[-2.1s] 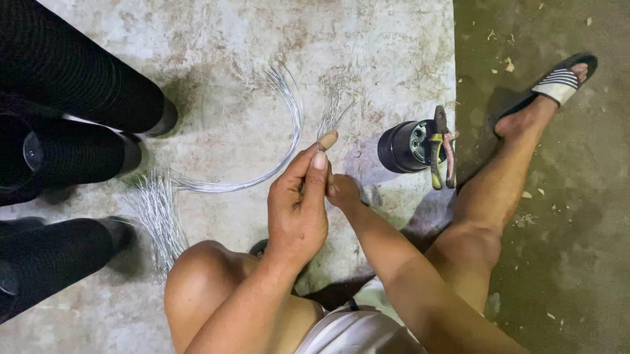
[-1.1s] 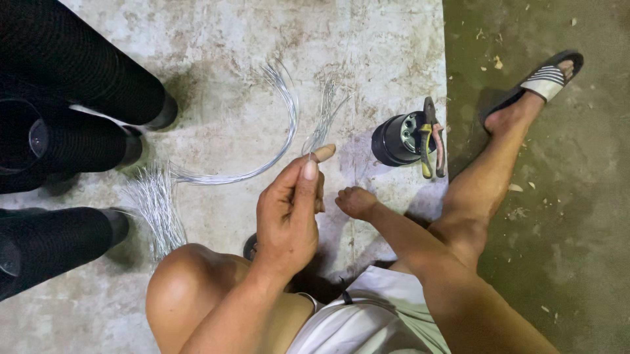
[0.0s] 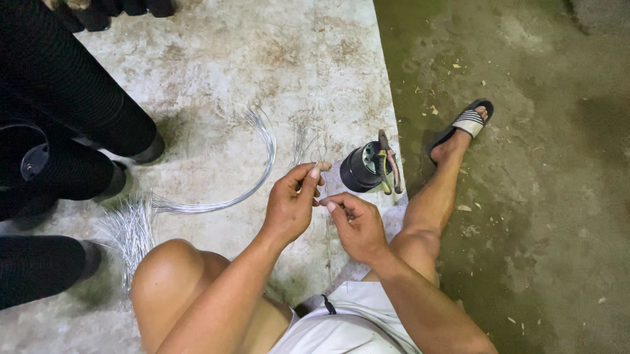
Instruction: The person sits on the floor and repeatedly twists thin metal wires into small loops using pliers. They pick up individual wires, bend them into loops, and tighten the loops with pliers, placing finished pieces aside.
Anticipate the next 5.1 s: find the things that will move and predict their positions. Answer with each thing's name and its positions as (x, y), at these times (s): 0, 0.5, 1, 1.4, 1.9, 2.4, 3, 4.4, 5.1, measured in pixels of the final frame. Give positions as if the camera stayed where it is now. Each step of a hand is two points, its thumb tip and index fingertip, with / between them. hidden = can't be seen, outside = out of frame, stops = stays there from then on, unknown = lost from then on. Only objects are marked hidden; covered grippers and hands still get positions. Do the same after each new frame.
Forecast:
small bunch of thin metal wires: (318, 169) (320, 185) (319, 188) (326, 191) (361, 168) (360, 165) (358, 162) (339, 181) (348, 201)
left hand: (316, 172)/(327, 168) (318, 172)/(330, 173) (319, 171)/(331, 183) (327, 178)/(336, 175) (343, 191)/(358, 195) (343, 189)/(359, 191) (339, 186)/(354, 188) (327, 190)/(331, 180) (342, 206)/(342, 203)
right hand: (329, 204)/(322, 203) (328, 203)/(324, 201) (318, 202)/(313, 201) (331, 187)/(327, 186) (383, 139)/(377, 142) (386, 134)/(380, 136) (383, 129)/(377, 131) (364, 187)/(356, 180) (386, 196)/(370, 197)

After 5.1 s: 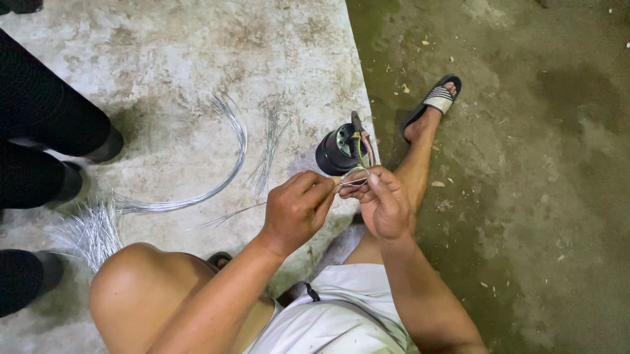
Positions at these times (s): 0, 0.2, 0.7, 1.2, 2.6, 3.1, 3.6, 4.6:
small bunch of thin metal wires: (339, 185) (339, 186) (339, 188) (338, 188) (339, 195) (339, 196) (337, 202) (330, 203)
left hand: (333, 190)/(333, 186) (332, 193)/(335, 183) (333, 193)/(338, 175) (332, 195)/(338, 184) (332, 202)/(338, 181) (333, 201)/(336, 195) (333, 207)/(335, 207) (326, 202)/(328, 197)
right hand: (375, 178)/(359, 179) (375, 180)/(357, 181) (367, 186)/(356, 183) (363, 184)/(354, 183) (371, 188)/(361, 191) (371, 189)/(355, 193) (364, 194)/(355, 197) (338, 217)/(339, 212)

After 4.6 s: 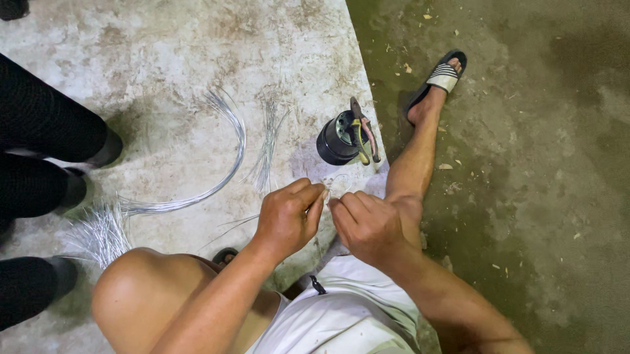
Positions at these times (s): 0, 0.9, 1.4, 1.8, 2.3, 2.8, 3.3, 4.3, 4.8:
small bunch of thin metal wires: (327, 199) (335, 201) (342, 206) (336, 212) (336, 207) (335, 210) (333, 207) (339, 216) (337, 210)
left hand: (322, 197)/(324, 192) (331, 206)/(335, 217) (336, 212)/(339, 218) (330, 208)/(334, 210) (331, 210)/(330, 210) (328, 214)/(332, 210) (326, 210)/(328, 200) (331, 223)/(336, 215) (322, 221)/(333, 205)
right hand: (335, 212)/(336, 207) (346, 201)/(341, 194) (349, 197)/(347, 200) (348, 222)/(344, 224) (348, 213)/(350, 207) (342, 204)/(340, 210) (340, 215)/(338, 214) (345, 207)/(344, 213) (345, 217)/(344, 223)

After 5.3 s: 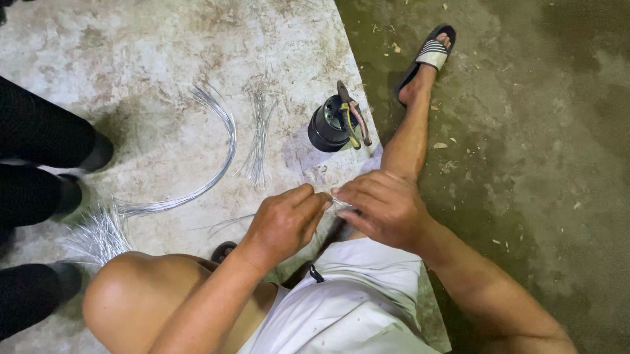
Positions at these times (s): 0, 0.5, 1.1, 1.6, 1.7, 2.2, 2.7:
small bunch of thin metal wires: (333, 201) (333, 205) (334, 205) (337, 209) (337, 210) (335, 206) (340, 214)
left hand: (321, 209)/(323, 202) (316, 218)/(327, 203) (317, 219)/(326, 202) (322, 221)/(330, 206) (324, 222)/(331, 206) (319, 221)/(329, 204) (328, 224)/(333, 214)
right hand: (345, 213)/(343, 194) (338, 202)/(337, 205) (344, 210)/(346, 195) (343, 217)/(342, 206) (345, 218)/(343, 207) (342, 214)/(344, 198) (351, 219)/(348, 215)

